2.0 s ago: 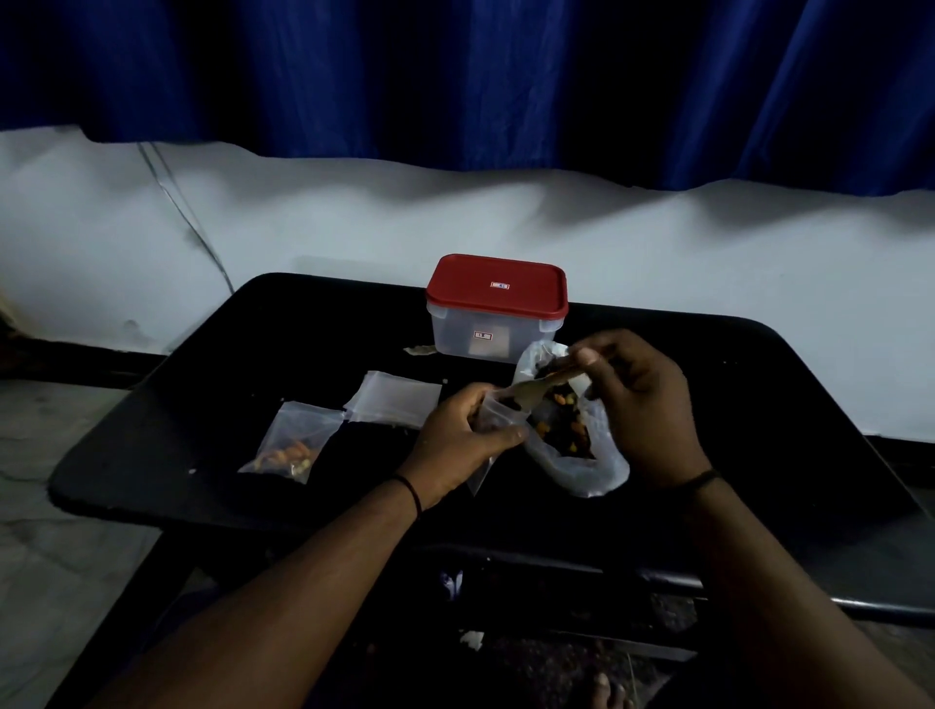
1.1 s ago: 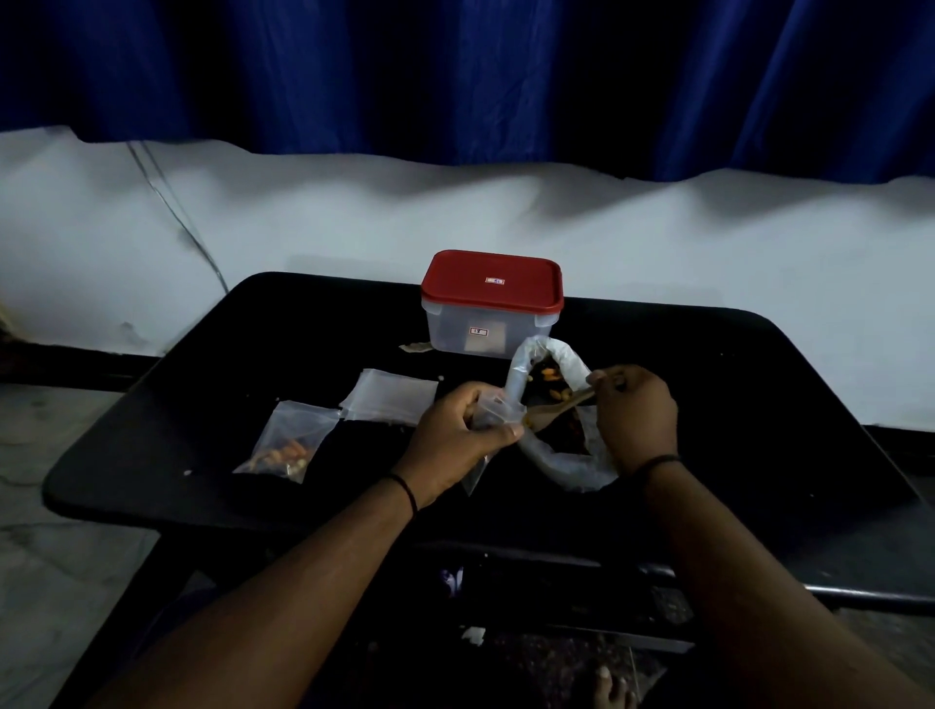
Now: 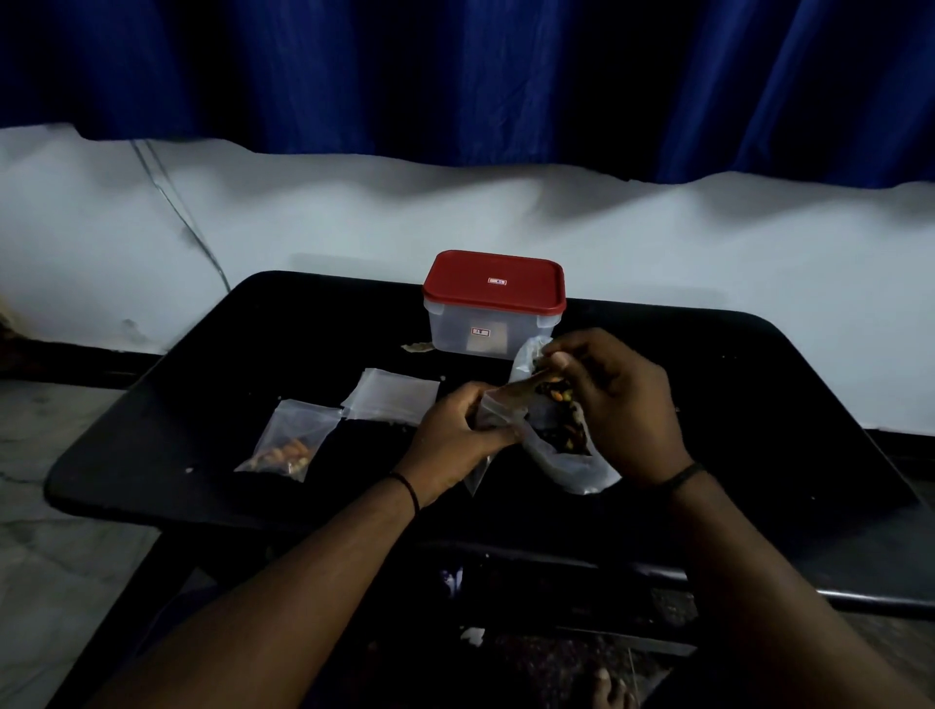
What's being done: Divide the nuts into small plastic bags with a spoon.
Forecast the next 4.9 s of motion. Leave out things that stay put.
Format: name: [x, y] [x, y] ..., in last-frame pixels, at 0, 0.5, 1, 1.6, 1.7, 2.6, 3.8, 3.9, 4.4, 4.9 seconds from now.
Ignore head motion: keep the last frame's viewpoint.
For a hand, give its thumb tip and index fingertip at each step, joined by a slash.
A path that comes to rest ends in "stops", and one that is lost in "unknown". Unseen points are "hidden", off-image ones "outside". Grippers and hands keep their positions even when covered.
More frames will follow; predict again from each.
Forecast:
small wooden spoon: [526, 387] [579, 386] [568, 404] [552, 377] [530, 388] [568, 412] [556, 358] [583, 371] [572, 412] [589, 409]
right hand: [560, 353]/[551, 356] [621, 356]/[612, 360] [605, 370]/[595, 381] [597, 343]/[588, 349] [561, 353]/[551, 361] [600, 371]/[591, 379] [603, 331]/[592, 331] [633, 332]/[623, 336] [601, 363]/[595, 370] [631, 378]/[619, 388]

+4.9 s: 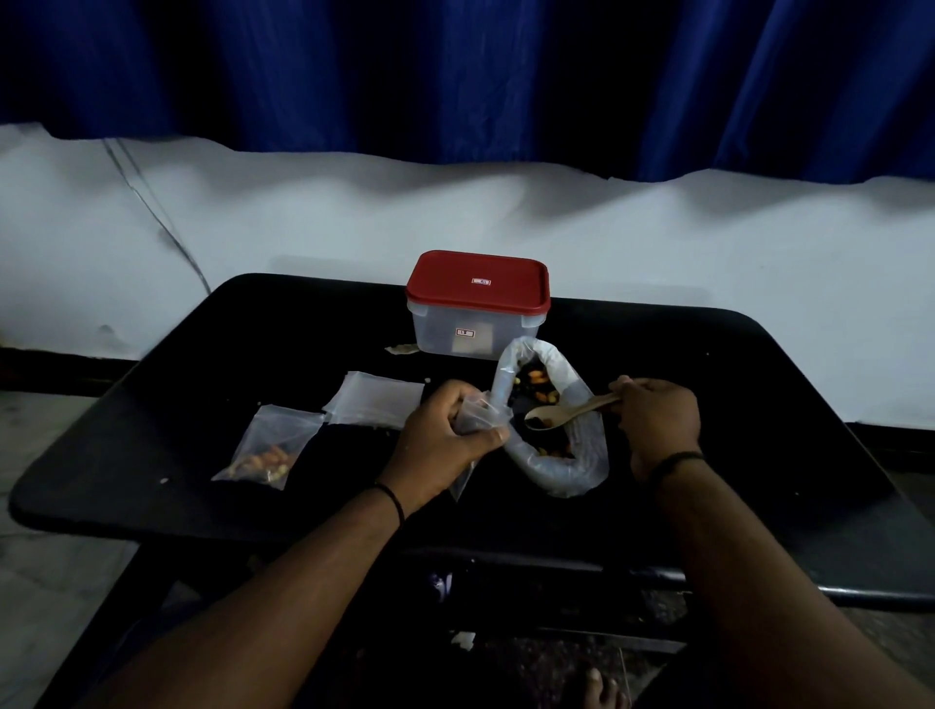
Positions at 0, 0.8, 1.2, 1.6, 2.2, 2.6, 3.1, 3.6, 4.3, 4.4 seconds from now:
small wooden spoon: [576, 409] [513, 372] [571, 388] [555, 415] [577, 397] [514, 386] [573, 406] [556, 420] [542, 371] [515, 384]
right hand: [618, 377]/[605, 388] [541, 353]/[529, 349] [603, 354]/[596, 361] [585, 373]/[577, 385] [623, 369]/[608, 379] [542, 351]/[531, 358] [607, 360]/[598, 366] [583, 385]/[575, 398] [594, 334]/[581, 341] [543, 353]/[531, 357]

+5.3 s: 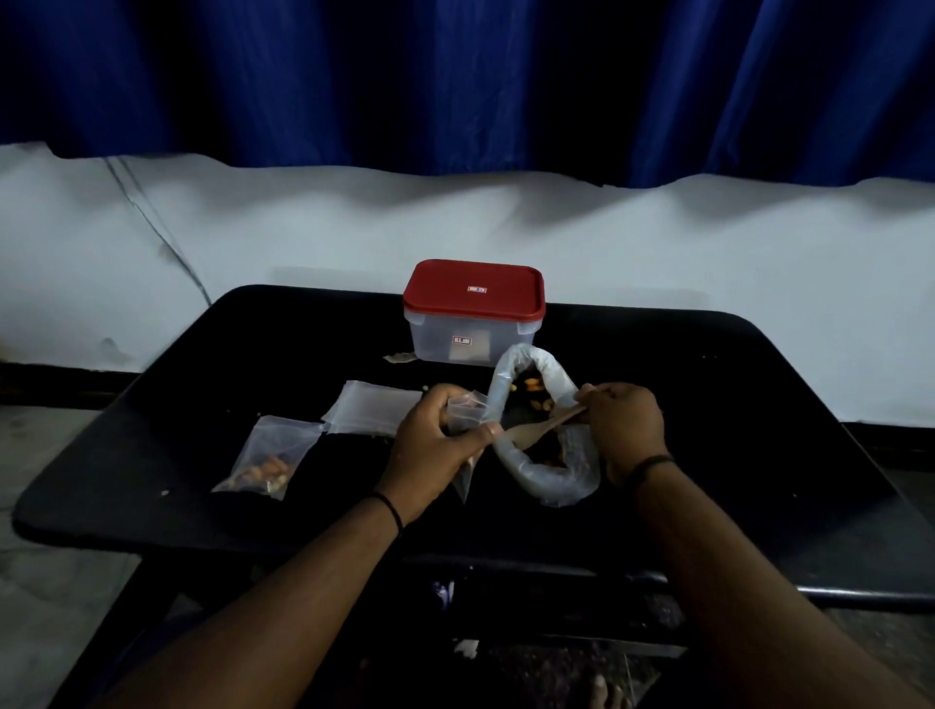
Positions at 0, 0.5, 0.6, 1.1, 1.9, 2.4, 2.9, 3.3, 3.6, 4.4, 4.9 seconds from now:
small wooden spoon: [549, 424] [551, 369] [510, 376] [564, 407] [584, 404] stops
small clear zip bag: [467, 425] [467, 424] [466, 427] [459, 413] [470, 406] [483, 403] [467, 397] [467, 397] [463, 401] stops
left hand: [499, 426]/[480, 405] [496, 423]/[479, 403] [499, 418]/[475, 399] [486, 403]/[457, 385] [457, 367]/[470, 381] [467, 380]/[469, 381] [454, 376]/[458, 375] stops
right hand: [580, 387]/[571, 399] [610, 340]/[594, 345] [555, 340]/[543, 346] [611, 369]/[598, 380] [482, 401]/[485, 394] [513, 375]/[511, 391] [486, 381]/[487, 387] [483, 383]/[481, 395] stops

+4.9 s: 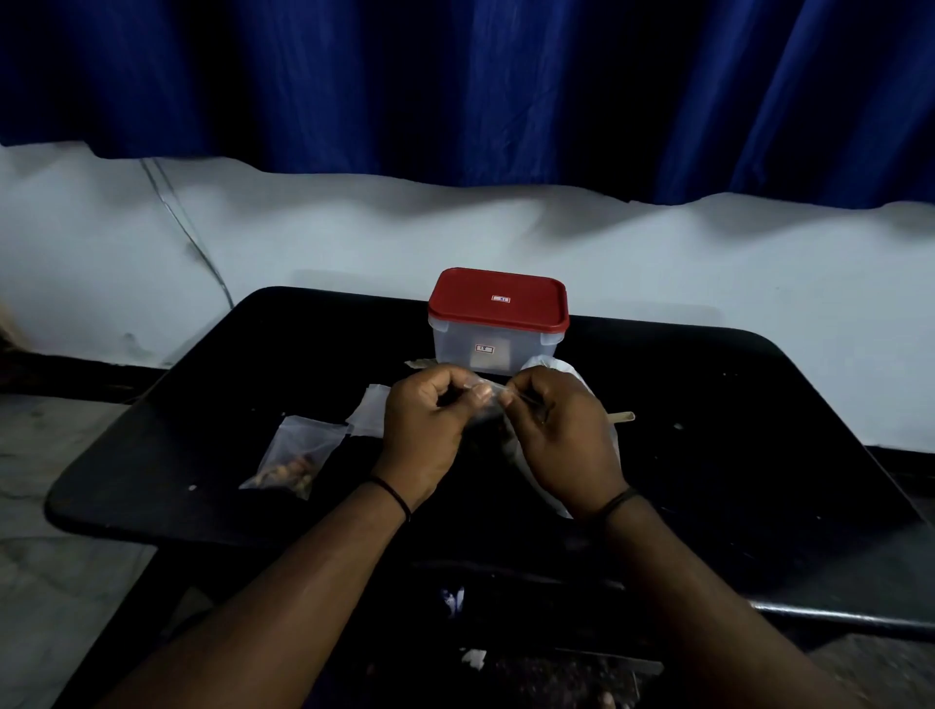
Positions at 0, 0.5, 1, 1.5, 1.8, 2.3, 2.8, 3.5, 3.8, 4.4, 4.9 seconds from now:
small clear zip bag: [489, 411] [484, 411] [492, 420] [471, 425] [377, 455] [344, 466] [347, 461] [324, 458] stops
small clear zip bag: hidden hidden hidden hidden hidden [385, 408] [404, 395] [418, 362] [428, 380] [454, 410] [473, 409]
left hand: [481, 390]/[485, 391] [470, 378]/[472, 387] [473, 372]/[474, 379] [450, 380]/[453, 390] [363, 404]/[360, 408] [333, 415]/[331, 419] [335, 416]/[326, 399] [370, 369]/[354, 361] [414, 371]/[419, 381] [463, 407]/[445, 406] [451, 397]/[458, 411]
right hand: [509, 390]/[509, 407] [515, 388]/[518, 404] [523, 376]/[522, 391] [500, 390]/[500, 408] [406, 413]/[405, 430] [403, 428]/[407, 404] [428, 402]/[429, 413] [453, 379]/[446, 382] [468, 392]/[463, 379] [485, 394]/[482, 384] [485, 389]/[475, 383]

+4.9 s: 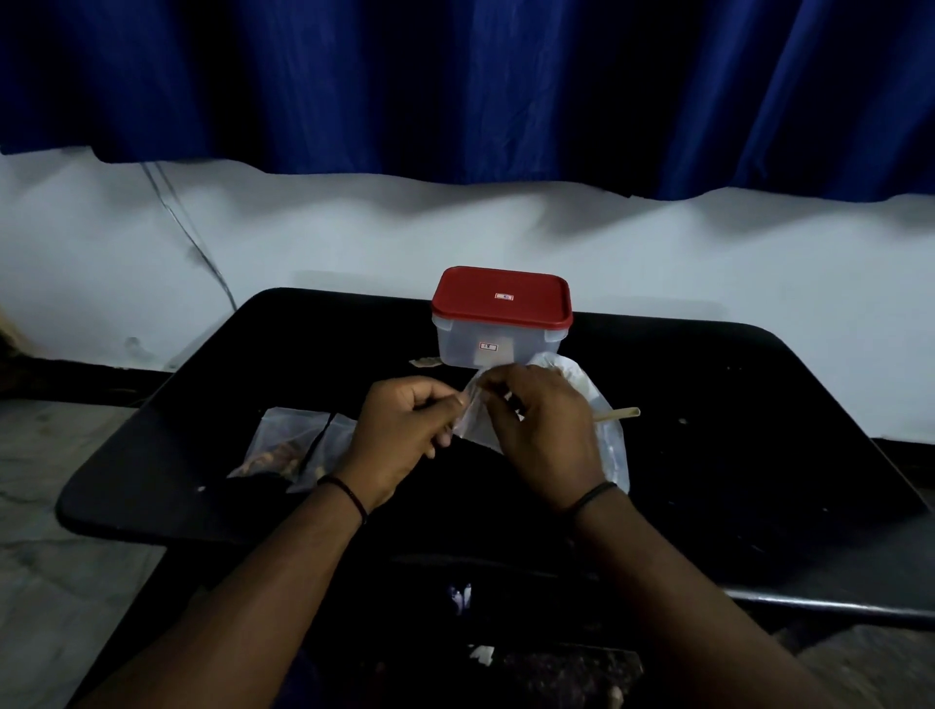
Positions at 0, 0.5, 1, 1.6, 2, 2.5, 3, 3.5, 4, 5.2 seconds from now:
small wooden spoon: [608, 415] [608, 415] [608, 415] [608, 415] [608, 415] [587, 417] [596, 385] [615, 373] [593, 394] [610, 400]
small clear zip bag: [479, 409] [477, 399] [485, 402] [478, 411] [469, 413] [514, 439] [531, 440] [518, 426] [512, 432] [502, 431]
left hand: [458, 398]/[464, 412] [442, 402]/[430, 419] [509, 445]/[486, 345] [514, 444]/[491, 365] [502, 440]/[483, 377] [542, 467]/[527, 407] [564, 450]/[553, 410] [547, 428]/[536, 401] [541, 434]/[530, 401] [534, 434]/[518, 400]
right hand: [492, 390]/[481, 383] [514, 402]/[509, 390] [513, 391]/[505, 395] [510, 392]/[502, 397] [595, 390]/[596, 396] [603, 402]/[603, 401] [578, 390]/[577, 389] [604, 397]/[599, 391] [583, 401]/[583, 395] [627, 390]/[622, 385]

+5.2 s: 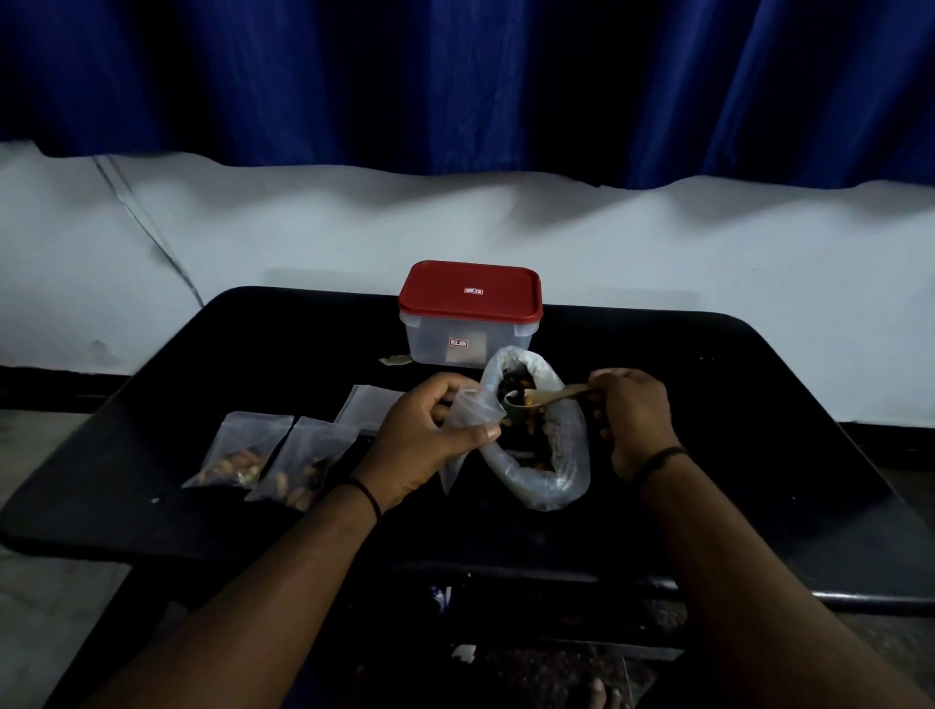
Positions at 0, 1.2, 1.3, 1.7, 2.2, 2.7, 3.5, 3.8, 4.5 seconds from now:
small wooden spoon: [555, 395] [545, 395] [534, 401] [534, 425] [557, 407] [494, 392] [540, 415] [536, 420] [497, 395]
right hand: [597, 380]/[591, 376] [575, 378]/[566, 369] [561, 382]/[552, 377] [558, 393]/[551, 396] [594, 379]/[587, 379] [518, 374]/[510, 370] [566, 389]/[556, 387] [575, 395]/[567, 392] [517, 373]/[504, 368]

